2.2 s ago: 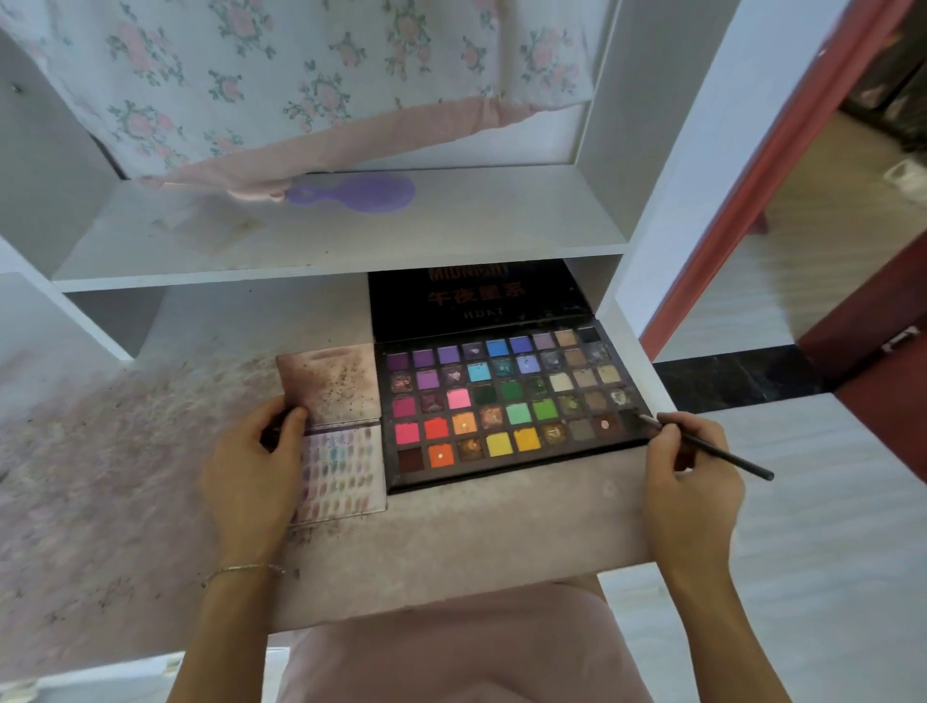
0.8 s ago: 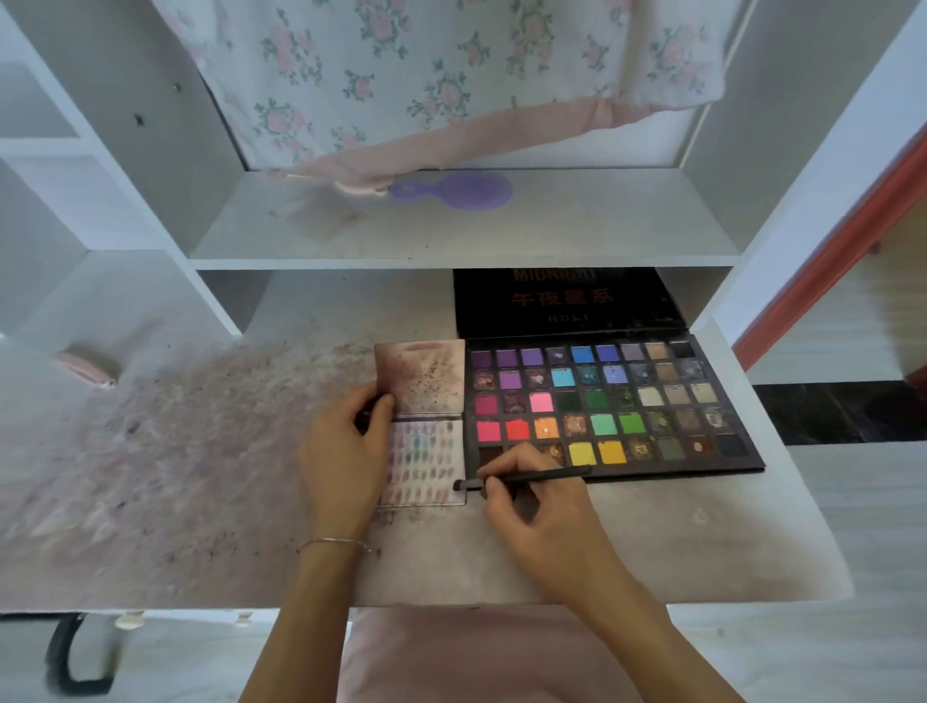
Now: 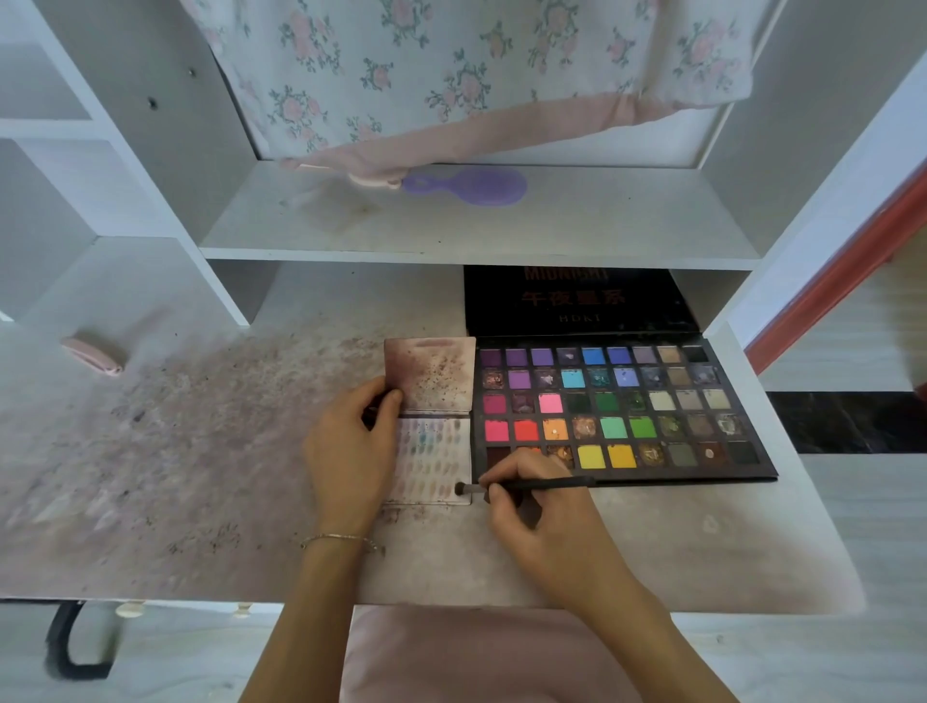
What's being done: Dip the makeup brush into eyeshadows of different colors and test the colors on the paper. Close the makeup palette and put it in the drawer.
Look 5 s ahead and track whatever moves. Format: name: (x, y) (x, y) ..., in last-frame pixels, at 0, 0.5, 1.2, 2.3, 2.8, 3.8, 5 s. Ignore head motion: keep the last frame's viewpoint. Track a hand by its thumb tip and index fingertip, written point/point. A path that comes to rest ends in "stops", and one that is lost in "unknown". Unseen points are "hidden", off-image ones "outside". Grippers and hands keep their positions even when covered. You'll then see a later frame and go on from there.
black makeup brush: (524, 486) (573, 461) (537, 431) (328, 359) stops
small paper swatch pad: (430, 419) (431, 418) (424, 454) (307, 337) (282, 343) stops
black eyeshadow palette: (608, 388) (608, 388) (608, 388) (607, 388) (559, 487) (518, 510) (510, 419)
left hand: (392, 389)/(393, 370) (398, 378)/(406, 366) (427, 464)/(426, 435) (284, 341)/(300, 315) (417, 396)/(418, 359) (398, 379)/(381, 320) (436, 460)/(421, 409)
right hand: (483, 491)/(477, 496) (524, 457)/(517, 459) (522, 413)/(509, 407) (500, 342)/(501, 314) (453, 436)/(448, 390) (667, 363)/(675, 356) (553, 458)/(540, 402)

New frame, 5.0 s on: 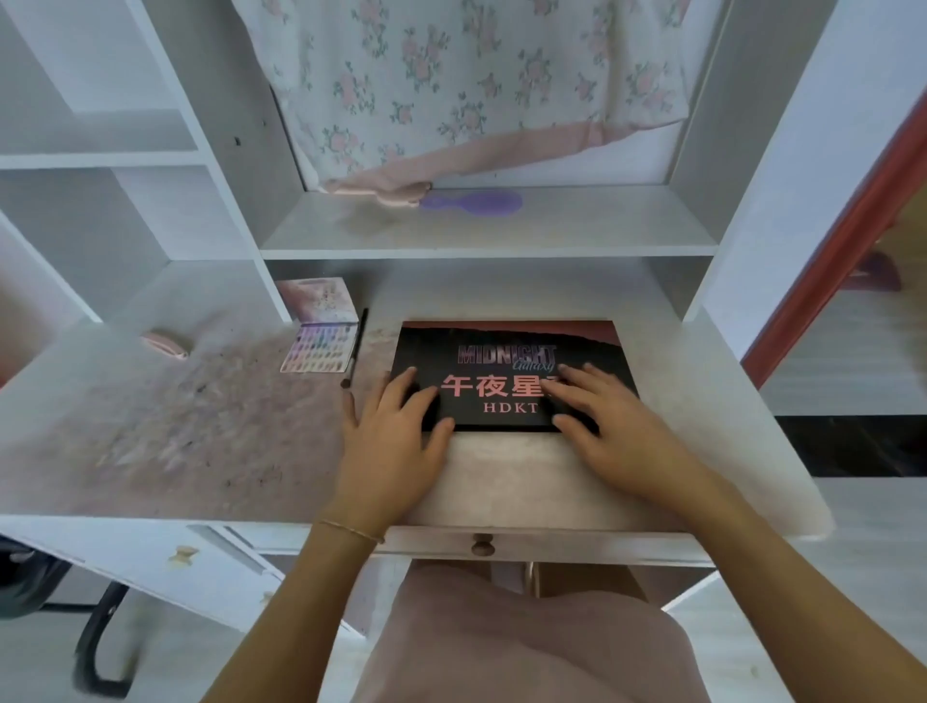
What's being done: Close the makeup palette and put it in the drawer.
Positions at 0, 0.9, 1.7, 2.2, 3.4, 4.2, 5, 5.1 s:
black eyeshadow palette: (510, 377) (508, 389) (508, 389) (508, 389) (479, 517) (173, 680) (388, 614) (390, 616)
white drawer with knob: (484, 544) (492, 548) (485, 590) (477, 661) stops
left hand: (448, 413)/(435, 375) (398, 539)/(400, 513) (452, 587)/(436, 575) (457, 675)/(453, 605) (369, 520)/(324, 485) outside/(77, 578) (346, 569)/(329, 531) (344, 585)/(329, 544)
right hand: (547, 409)/(536, 365) (468, 552)/(461, 599) (584, 581)/(568, 551) (566, 696)/(540, 661) (525, 612)/(506, 506) (325, 657)/(326, 611) (458, 584)/(429, 541) (453, 609)/(428, 561)

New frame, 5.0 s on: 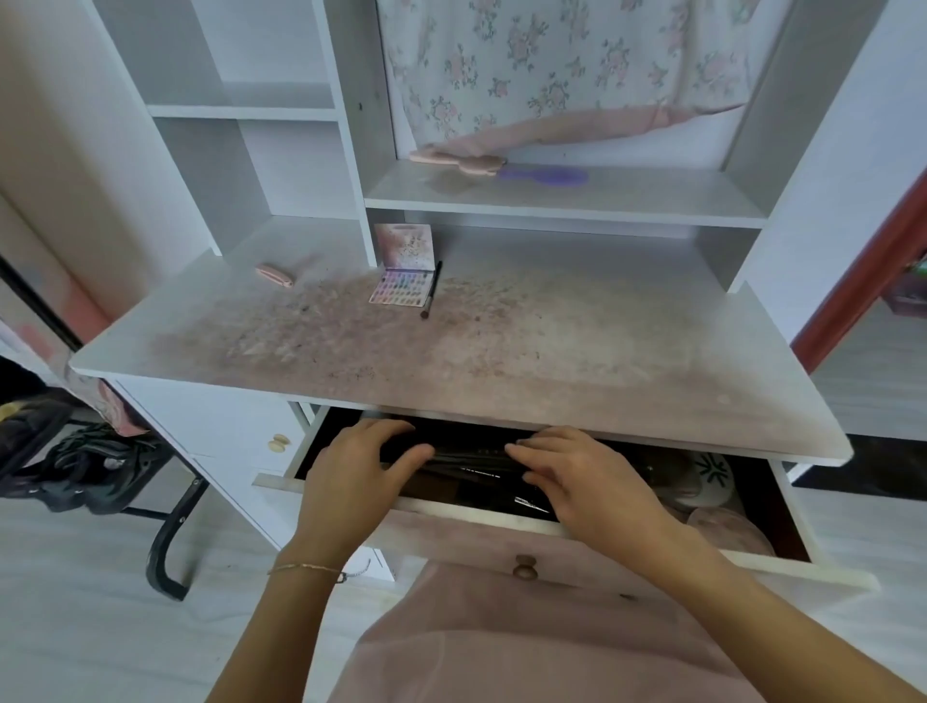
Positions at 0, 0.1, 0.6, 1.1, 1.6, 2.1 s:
black eyeshadow palette: (466, 464) (466, 468) (501, 461) (501, 461) hidden hidden
white drawer with knob: (533, 522) (533, 522) (531, 531) (529, 494) (530, 463) (527, 469)
left hand: (428, 439)/(413, 416) (424, 455)/(410, 429) (440, 477)/(437, 464) (450, 431)/(440, 394) (469, 440)/(459, 392) (474, 517)/(479, 460)
right hand: (518, 461)/(495, 429) (512, 481)/(492, 447) (522, 526)/(517, 494) (552, 453)/(547, 429) (564, 455)/(546, 442) (598, 524)/(576, 473)

